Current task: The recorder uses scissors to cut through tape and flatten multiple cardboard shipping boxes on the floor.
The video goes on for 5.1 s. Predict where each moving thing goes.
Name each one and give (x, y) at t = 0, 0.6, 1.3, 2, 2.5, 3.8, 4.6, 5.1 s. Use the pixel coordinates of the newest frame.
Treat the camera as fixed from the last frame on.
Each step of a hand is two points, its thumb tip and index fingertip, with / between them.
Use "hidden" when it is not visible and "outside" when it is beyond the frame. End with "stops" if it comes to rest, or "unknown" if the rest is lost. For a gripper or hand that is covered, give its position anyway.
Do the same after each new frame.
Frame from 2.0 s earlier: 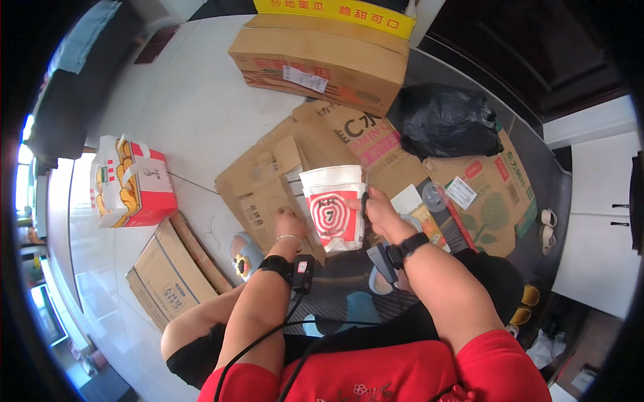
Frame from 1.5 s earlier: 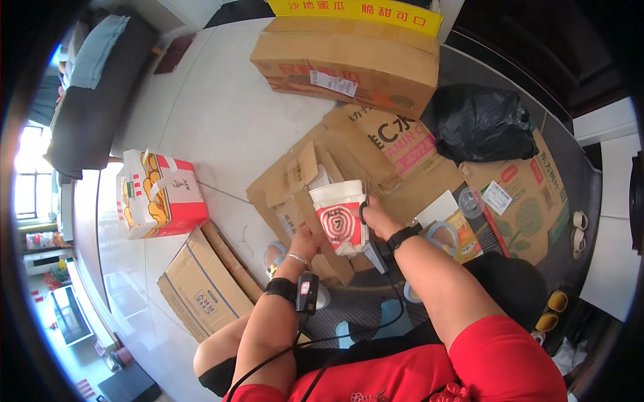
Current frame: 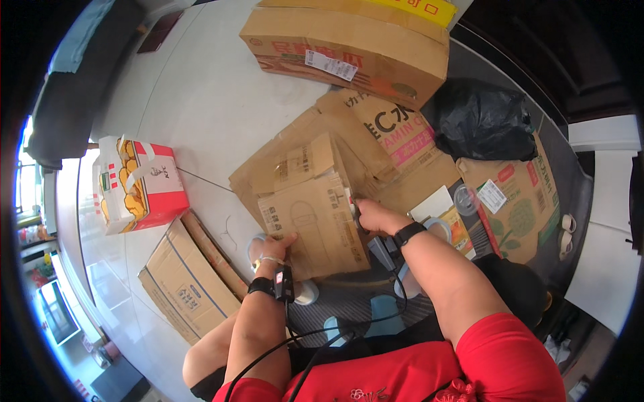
black-handled scissors: (355, 209) (361, 203) (366, 209) (390, 205) (425, 192) (435, 216) (498, 189) (428, 201)
flattened brown box with kettle drawing: (308, 213) (313, 212) (318, 215) (326, 197) (384, 180) (380, 191) stops
red and white KFC bag: (139, 185) (139, 185) (139, 185) (139, 185) (139, 185) (107, 93) (167, 110) (162, 113)
left hand: (297, 228)/(287, 235) (304, 229)/(289, 234) (303, 240)/(294, 236) (305, 226)/(302, 208) (139, 188)/(111, 203) (107, 208)/(109, 204) (165, 157)/(129, 156) (350, 207)/(325, 189)
right hand: (358, 221)/(348, 212) (348, 212)/(349, 208) (356, 215)/(361, 201) (366, 200)/(364, 178) (411, 180)/(431, 171) (431, 213)/(436, 208) (480, 200)/(500, 152) (419, 190)/(430, 187)

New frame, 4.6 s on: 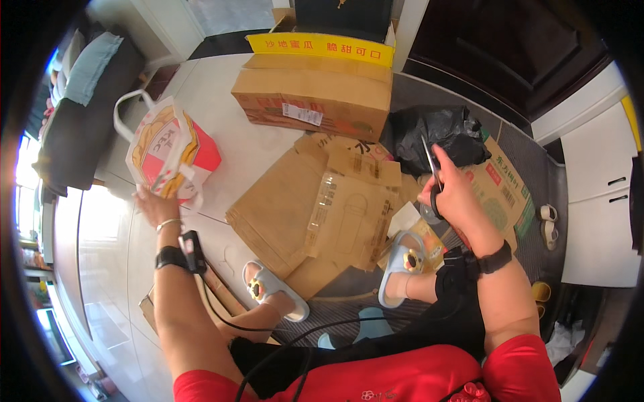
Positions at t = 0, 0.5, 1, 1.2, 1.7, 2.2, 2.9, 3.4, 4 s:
black-handled scissors: (436, 181) (397, 217) (381, 220) (378, 211) (489, 178) (493, 170) (432, 206) (424, 212) (423, 199)
flattened brown box with kettle drawing: (352, 211) (355, 213) (347, 215) (345, 212) (436, 157) (441, 153) (391, 231) (388, 247) (391, 227)
plain brown flattened box: (277, 211) (277, 211) (277, 211) (277, 211) (277, 211) (295, 208) (296, 191) (282, 194) (317, 217)
left hand: (175, 188)/(145, 184) (330, 231)/(307, 218) (326, 237)/(307, 228) (329, 237)/(314, 232) (305, 258)/(289, 237) (295, 257)/(288, 235) (317, 226)/(315, 219) (304, 223)/(300, 219) (330, 255)/(329, 246)
right hand: (421, 193)/(431, 153) (387, 208)/(399, 206) (367, 213)/(369, 207) (368, 208)/(374, 198) (476, 152)/(473, 143) (482, 147)/(479, 140) (417, 204)/(421, 194) (409, 217)/(409, 203) (410, 198)/(412, 195)

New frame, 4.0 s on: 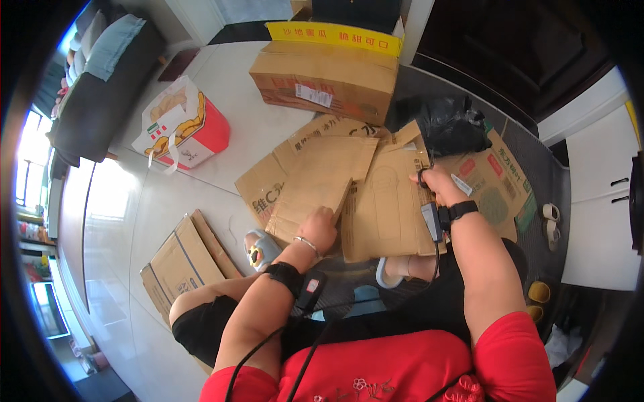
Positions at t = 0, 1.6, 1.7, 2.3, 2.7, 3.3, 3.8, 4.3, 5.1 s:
black-handled scissors: (422, 177) (380, 211) (381, 210) (383, 220) (366, 220) (478, 124) (435, 287) hidden hidden
flattened brown box with kettle drawing: (390, 201) (380, 193) (380, 194) hidden hidden hidden hidden hidden hidden
plain brown flattened box: (320, 184) (331, 208) (331, 208) (333, 205) (337, 204) (284, 136) (174, 125) (181, 136) (175, 170)
left hand: (329, 222)/(329, 215) (313, 224)/(295, 214) (301, 221)/(281, 212) (308, 233)/(290, 227) (299, 229)/(298, 228) (233, 159)/(242, 157) (144, 157)/(160, 159) (150, 168)/(162, 172) (142, 200)/(152, 203)
right hand: (410, 174)/(412, 173) (379, 211)/(379, 203) (379, 212)/(380, 204) (377, 224)/(374, 221) (360, 216)/(375, 211) (472, 132)/(480, 105) (440, 287)/(437, 284) (428, 268)/(426, 263) (429, 231)/(432, 227)

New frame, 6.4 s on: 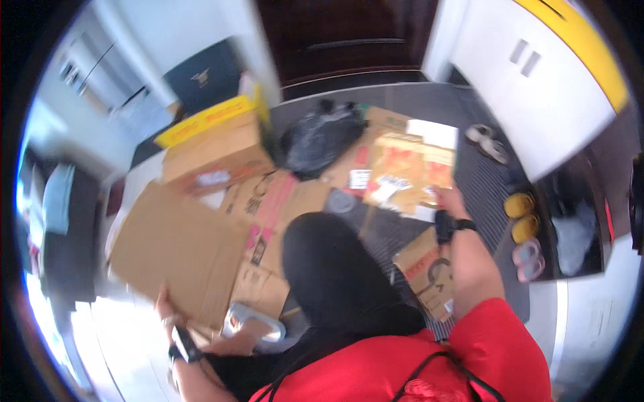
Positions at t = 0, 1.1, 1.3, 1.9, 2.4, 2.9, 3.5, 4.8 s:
plain brown flattened box: (179, 253) (233, 257) (235, 259) (231, 257) (217, 251) (217, 251) (222, 251) (235, 246)
flattened gold and orange carton: (411, 171) (270, 160) (269, 164) (279, 206) (254, 224) (257, 238) (264, 239) (277, 232)
left hand: (164, 281)/(174, 278) (274, 257)/(246, 247) (271, 265)/(252, 249) (243, 270)/(242, 270) (227, 265)/(225, 265) (227, 263)/(225, 264) (239, 262)/(235, 264) (256, 239)/(249, 234)
right hand: (433, 186)/(437, 178) (297, 171)/(301, 163) (296, 172)/(299, 162) (299, 207)/(297, 200) (277, 222)/(274, 215) (284, 224)/(280, 218) (289, 229)/(282, 224) (276, 227)/(276, 225)

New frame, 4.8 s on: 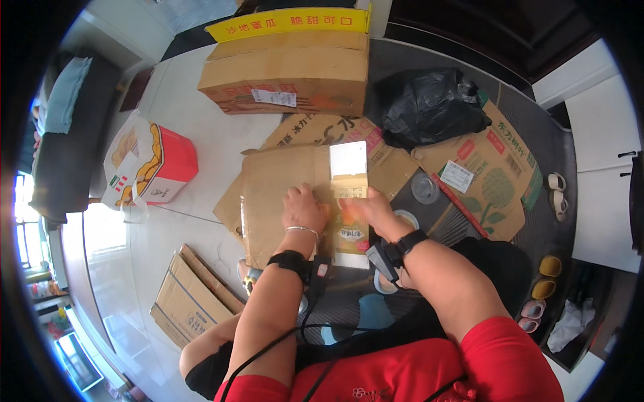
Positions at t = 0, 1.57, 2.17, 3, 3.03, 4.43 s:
plain brown flattened box: (285, 201) (302, 211) (301, 209) (267, 163) (268, 152) (185, 127)
flattened box with green flower print: (486, 179) (486, 179) (486, 179) (486, 179) (486, 179) (471, 167)
left hand: (316, 201)/(306, 191) (278, 228)/(262, 219) (282, 229)/(276, 222) (214, 205)/(223, 196) (210, 198)/(218, 188) (160, 200)/(169, 191)
right hand: (348, 196)/(346, 191) (348, 218)/(348, 217) (346, 197)/(339, 199) (318, 182)/(324, 155) (321, 177)/(327, 148) (482, 225)/(474, 223)

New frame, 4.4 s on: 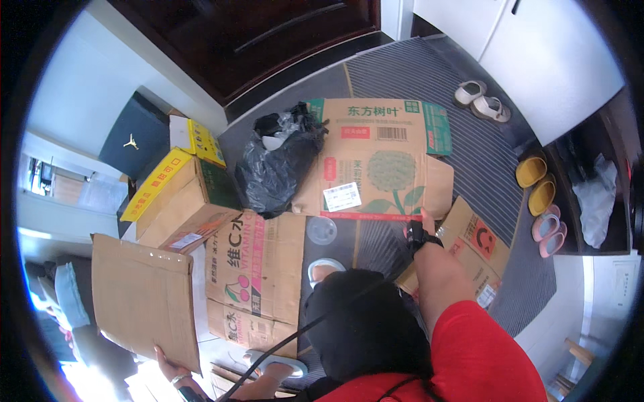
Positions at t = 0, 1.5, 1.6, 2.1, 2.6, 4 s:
plain brown flattened box: (144, 299) (135, 345) (137, 343) (169, 334) (197, 308) (269, 201)
flattened box with green flower print: (374, 161) (222, 289) (223, 294) (193, 316) (163, 337) (218, 292)
left hand: (153, 344)/(160, 336) (158, 381)/(157, 375) (160, 381)/(159, 374) (180, 372)/(176, 359) (185, 336)/(181, 324) (244, 301)/(247, 301)
right hand: (421, 202)/(414, 207) (264, 279)/(267, 277) (262, 319)/(265, 319) (184, 324)/(185, 283) (218, 312)/(214, 282) (302, 182)/(310, 162)

